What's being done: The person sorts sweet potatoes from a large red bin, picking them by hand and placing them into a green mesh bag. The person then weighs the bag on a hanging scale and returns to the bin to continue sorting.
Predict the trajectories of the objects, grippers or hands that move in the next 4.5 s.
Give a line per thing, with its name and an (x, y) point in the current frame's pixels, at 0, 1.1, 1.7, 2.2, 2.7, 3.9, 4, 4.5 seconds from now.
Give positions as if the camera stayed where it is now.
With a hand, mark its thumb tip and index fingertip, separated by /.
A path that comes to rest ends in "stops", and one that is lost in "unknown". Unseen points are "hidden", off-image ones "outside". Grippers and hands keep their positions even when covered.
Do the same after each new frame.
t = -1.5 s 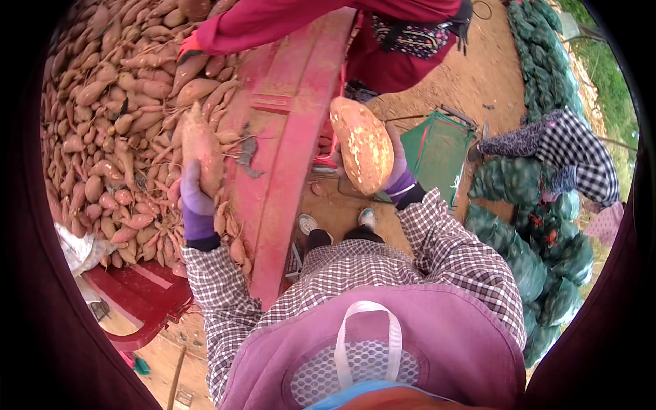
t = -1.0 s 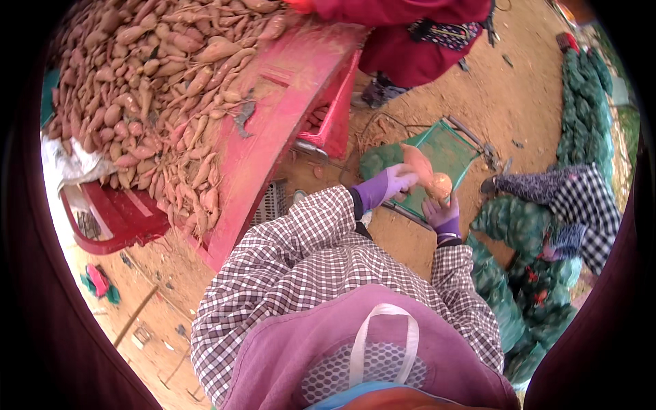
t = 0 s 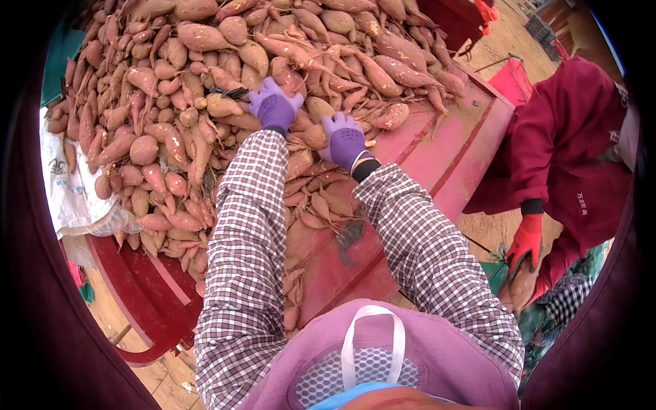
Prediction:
plump pale sweet potato: hidden hidden hidden (234, 120) (267, 188) hidden hidden hidden
pair of pink sweet potatoes: hidden hidden (269, 84) (237, 85) (297, 151) hidden hidden hidden
tapered tan sweet potato: hidden hidden (217, 121) (217, 121) (217, 121) (217, 121) (223, 119) (247, 153)
plump tan sweet potato: hidden hidden hidden hidden hidden (320, 123) (321, 112) (334, 157)
left hand: (300, 96)/(270, 84) (451, 290)/(448, 295) (281, 100)/(230, 123) (255, 113)/(221, 110) (267, 193)/(242, 163) (291, 166)/(271, 156) (243, 122)/(204, 128) (262, 172)/(232, 164)
right hand: (322, 150)/(325, 122) (505, 298)/(507, 289) (286, 96)/(314, 81) (237, 86)/(242, 91) (323, 141)/(291, 143) (382, 158)/(385, 145) (322, 114)/(339, 103) (332, 156)/(332, 149)

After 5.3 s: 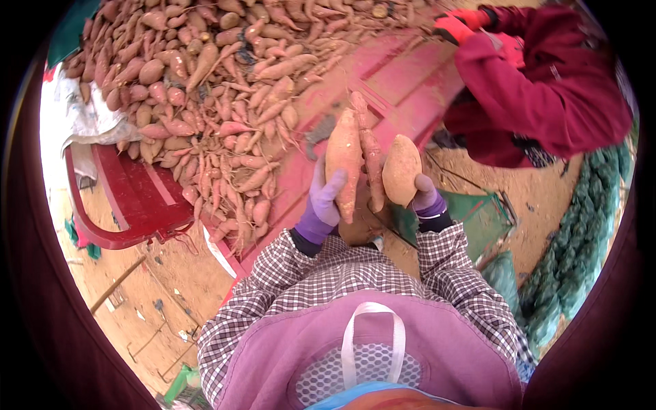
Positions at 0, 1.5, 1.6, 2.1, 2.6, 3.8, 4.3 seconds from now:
tapered orange sweet potato: (204, 63) (204, 63) (201, 59) (203, 94) (468, 241) hidden hidden
pair of long sweet potatoes: hidden outside (275, 10) (310, 83) (473, 256) hidden hidden
pointed pink sweet potato: hidden hidden hidden hidden hidden (173, 70) (189, 169)
left hand: (342, 171)/(339, 146) (216, 76)/(197, 69) (220, 77)/(201, 71) (228, 117)/(210, 116) (453, 261)/(452, 237) (182, 76)/(163, 73) (192, 168)/(187, 165)
right hand: (420, 176)/(382, 157) (263, 21)/(282, 3) (263, 26)/(283, 11) (335, 58)/(309, 60) (488, 239)/(467, 224) (176, 135)/(174, 116) (204, 132)/(205, 108)

